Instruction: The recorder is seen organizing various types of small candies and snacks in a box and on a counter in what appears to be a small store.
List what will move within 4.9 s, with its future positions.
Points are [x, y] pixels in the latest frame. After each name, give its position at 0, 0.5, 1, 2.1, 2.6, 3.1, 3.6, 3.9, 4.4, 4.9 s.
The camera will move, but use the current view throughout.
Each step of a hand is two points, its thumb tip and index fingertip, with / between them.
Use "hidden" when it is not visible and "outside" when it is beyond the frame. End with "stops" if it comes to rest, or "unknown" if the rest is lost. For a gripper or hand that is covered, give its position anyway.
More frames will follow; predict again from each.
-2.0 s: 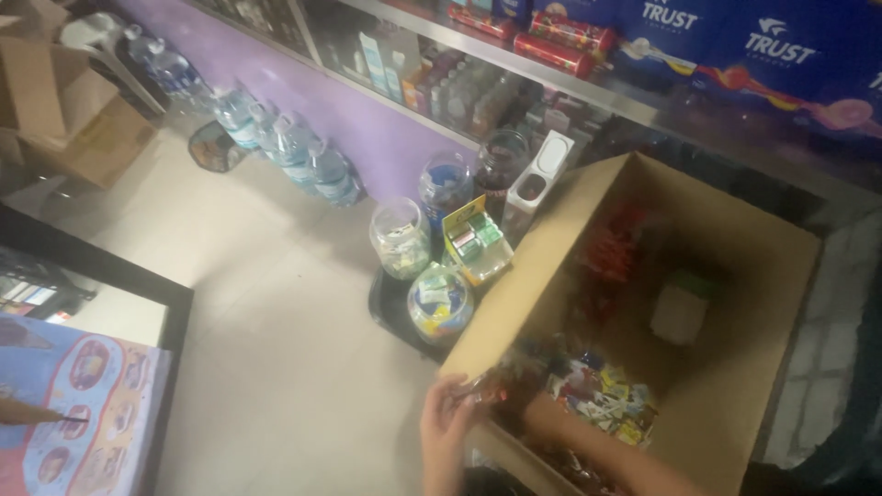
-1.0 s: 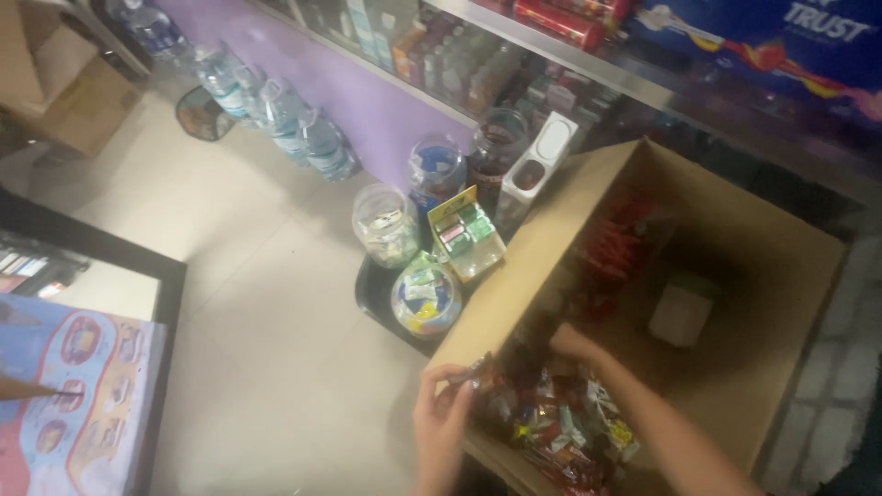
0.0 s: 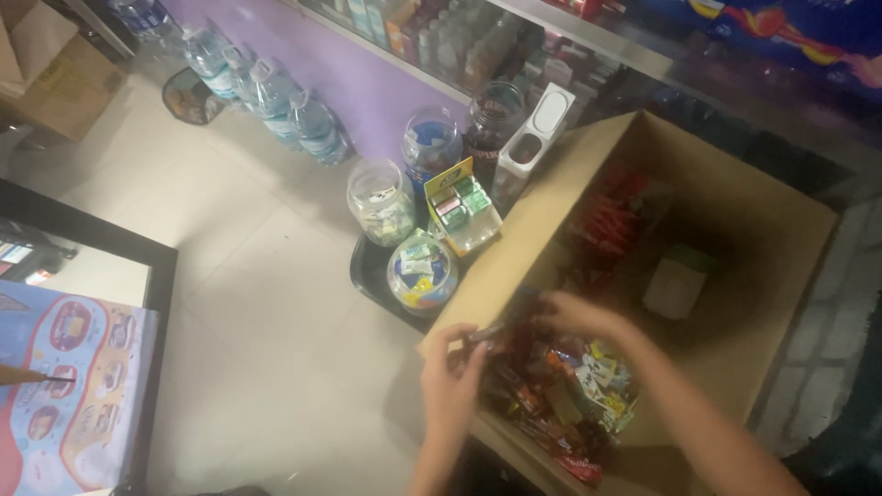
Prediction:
brown wrapped candy bars: [485, 340] [511, 318] [515, 330] hidden hidden hidden hidden hidden hidden hidden
left hand: [484, 347]/[474, 328] [516, 325]/[501, 299] [506, 323]/[500, 303] [511, 332]/[512, 319] [511, 334]/[513, 321] [495, 329]/[497, 319] [495, 327]/[497, 315] [501, 329]/[504, 318] stops
right hand: [535, 327]/[532, 317] [569, 292]/[567, 289] [538, 371]/[548, 366] [560, 290]/[574, 262] [600, 294]/[606, 288] [603, 296]/[615, 286] [549, 370]/[558, 361] [560, 365]/[561, 359] [565, 380]/[568, 363] [560, 205]/[560, 190]

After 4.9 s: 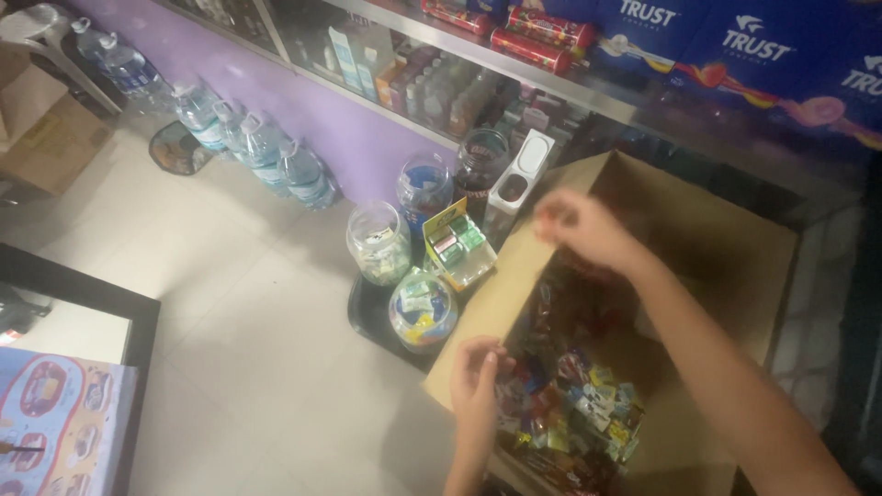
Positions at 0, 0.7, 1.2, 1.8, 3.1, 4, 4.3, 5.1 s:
white Tic Tac box with green label: hidden hidden hidden hidden [516, 362] [471, 375] [455, 339] [422, 262]
yellow Tic Tac box: hidden hidden hidden hidden [541, 316] [493, 379] [511, 319] [478, 258]
left hand: [492, 356]/[494, 345] [485, 349]/[488, 340] [482, 349]/[483, 340] [487, 350]/[489, 340] [497, 362]/[492, 344] [462, 373]/[454, 356] [452, 350]/[439, 327] [423, 270]/[412, 257]
right hand: [537, 233]/[537, 220] [535, 327]/[535, 332] [566, 441]/[535, 420] [556, 446]/[546, 428] [538, 340]/[521, 331] [493, 378]/[479, 354] [521, 317]/[512, 296] [489, 251]/[480, 237]

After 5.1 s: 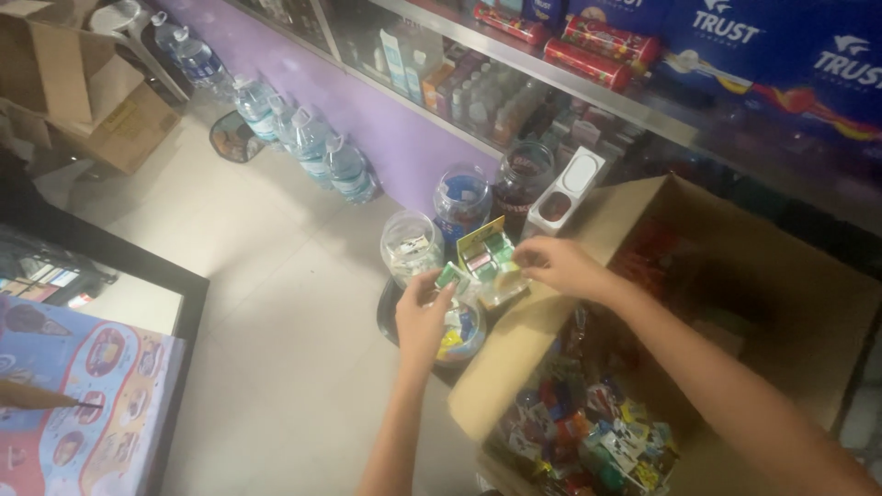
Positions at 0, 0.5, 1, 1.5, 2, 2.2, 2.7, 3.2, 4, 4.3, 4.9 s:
orange Tic Tac box: [573, 428] [573, 428] [573, 428] [573, 428] [573, 428] [573, 428] [573, 428] [573, 428] [557, 423] [555, 400] [558, 401]
white Tic Tac box with green label: [451, 280] [449, 284] [497, 277] [521, 265] [521, 267] [519, 265] [519, 265] hidden hidden hidden hidden
yellow Tic Tac box: [510, 280] [492, 270] [495, 272] [498, 274] [498, 274] [498, 274] [498, 274] hidden hidden hidden hidden
left hand: [451, 288]/[441, 273] [448, 292]/[438, 277] [491, 292]/[480, 276] [488, 306]/[487, 278] [485, 308]/[486, 280] [485, 308]/[486, 280] [484, 310]/[482, 283] [462, 330]/[466, 310] [490, 345]/[498, 331] [542, 386]/[541, 355] [555, 400]/[550, 377]
right hand: [523, 273]/[515, 257] [503, 278]/[500, 269] [510, 287]/[492, 263] [537, 277]/[527, 262] [535, 275]/[529, 262] [534, 274]/[530, 266] [563, 280]/[558, 275] [587, 397]/[586, 398] [570, 433]/[575, 423] [579, 415]/[558, 403] [601, 476]/[603, 476]

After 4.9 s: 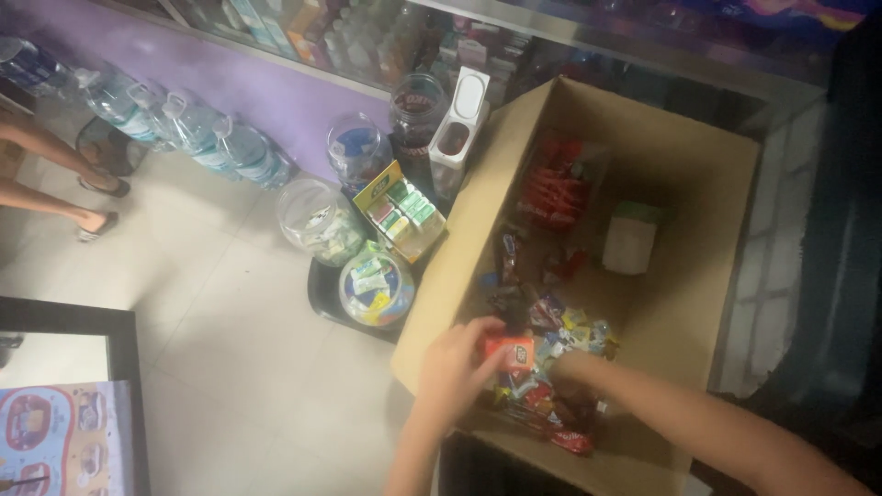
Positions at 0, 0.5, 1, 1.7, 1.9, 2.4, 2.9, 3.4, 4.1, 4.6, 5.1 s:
orange Tic Tac box: [509, 353] [522, 365] [509, 332] [438, 296] [420, 302] [403, 310] [402, 311] [404, 312] [430, 232] [433, 254] [448, 245]
teal Tic Tac box: hidden [542, 341] [545, 343] [503, 255] [495, 243] [419, 237] [407, 237] [406, 238] hidden hidden hidden
left hand: [506, 351]/[497, 330] [512, 345]/[505, 334] [487, 327]/[482, 317] [434, 307]/[420, 288] [415, 309]/[407, 299] [399, 316]/[393, 315] [398, 318]/[394, 315] [399, 316]/[392, 308] [418, 255]/[401, 237] [419, 269]/[412, 249] [426, 275]/[414, 245]
right hand: [572, 389]/[573, 388] [566, 386]/[567, 367] [539, 351]/[518, 319] [516, 250]/[483, 233] [504, 236]/[476, 220] [431, 235]/[417, 220] [422, 235]/[409, 225] [420, 243]/[409, 233] [439, 231]/[426, 214] [445, 252]/[435, 246] [465, 238]/[455, 231]

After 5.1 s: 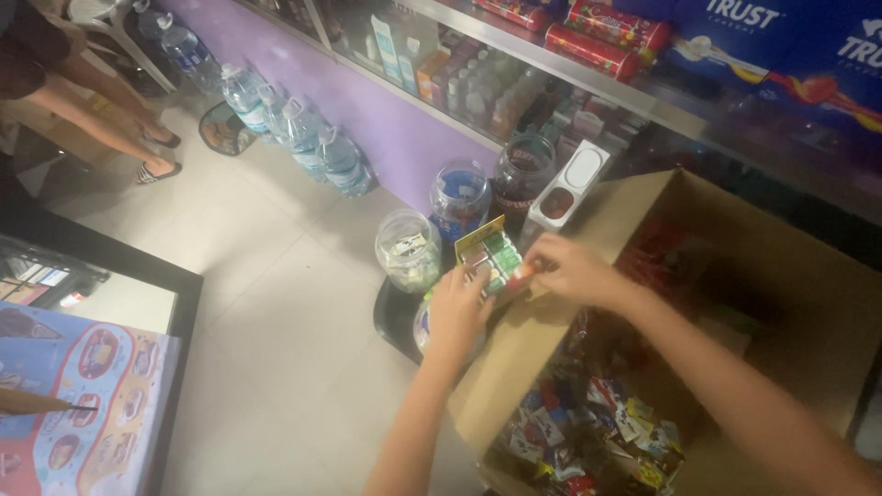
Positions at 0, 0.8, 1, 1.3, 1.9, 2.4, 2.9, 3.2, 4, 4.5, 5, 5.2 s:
left hand: [490, 301]/[487, 270] [484, 307]/[489, 284] [482, 307]/[490, 280] [482, 308]/[489, 282] [483, 304]/[487, 277] [483, 300]/[470, 256] [483, 294]/[441, 223] [481, 289]/[446, 224] [485, 302]/[445, 224] [557, 367]/[558, 337] [552, 399]/[559, 380] [546, 396]/[553, 380]
right hand: [537, 277]/[529, 268] [524, 287]/[521, 279] [516, 289]/[513, 279] [519, 287]/[512, 278] [521, 284]/[517, 278] [543, 300]/[535, 291] [499, 330]/[493, 302] [502, 329]/[496, 307] [536, 311]/[522, 301] [600, 405]/[594, 400] [613, 466]/[616, 459] [617, 477]/[625, 470]

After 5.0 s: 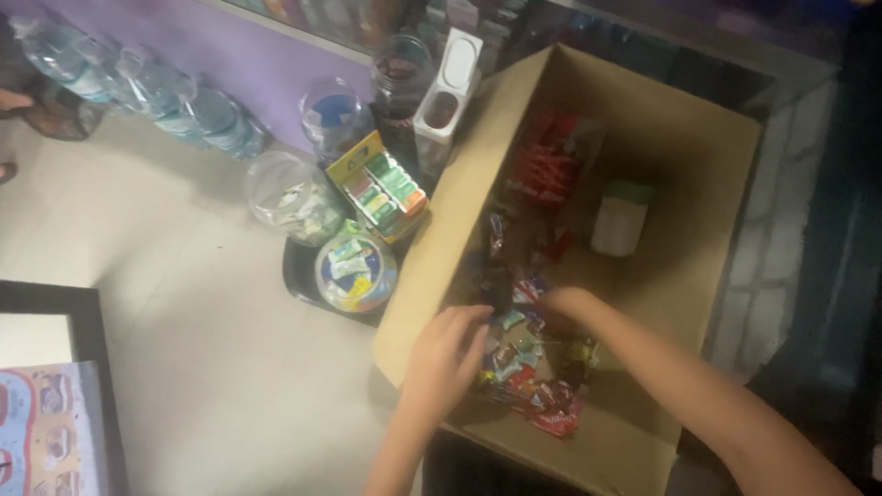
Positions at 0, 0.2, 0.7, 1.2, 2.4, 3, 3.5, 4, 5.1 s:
yellow Tic Tac box: hidden hidden hidden [507, 332] [379, 210] [383, 219] [366, 234] stops
left hand: [482, 331]/[485, 311] [476, 331]/[479, 313] [476, 326]/[482, 311] [480, 319]/[469, 288] [390, 228]/[384, 210] [395, 252]/[386, 221] [390, 303]/[383, 270] [352, 357]/[350, 328] [413, 351]/[416, 334]
right hand: [554, 357]/[555, 350] [559, 365]/[564, 357] [564, 377]/[570, 362] [523, 334]/[514, 331] [487, 232]/[471, 225] [481, 245]/[468, 235] unknown

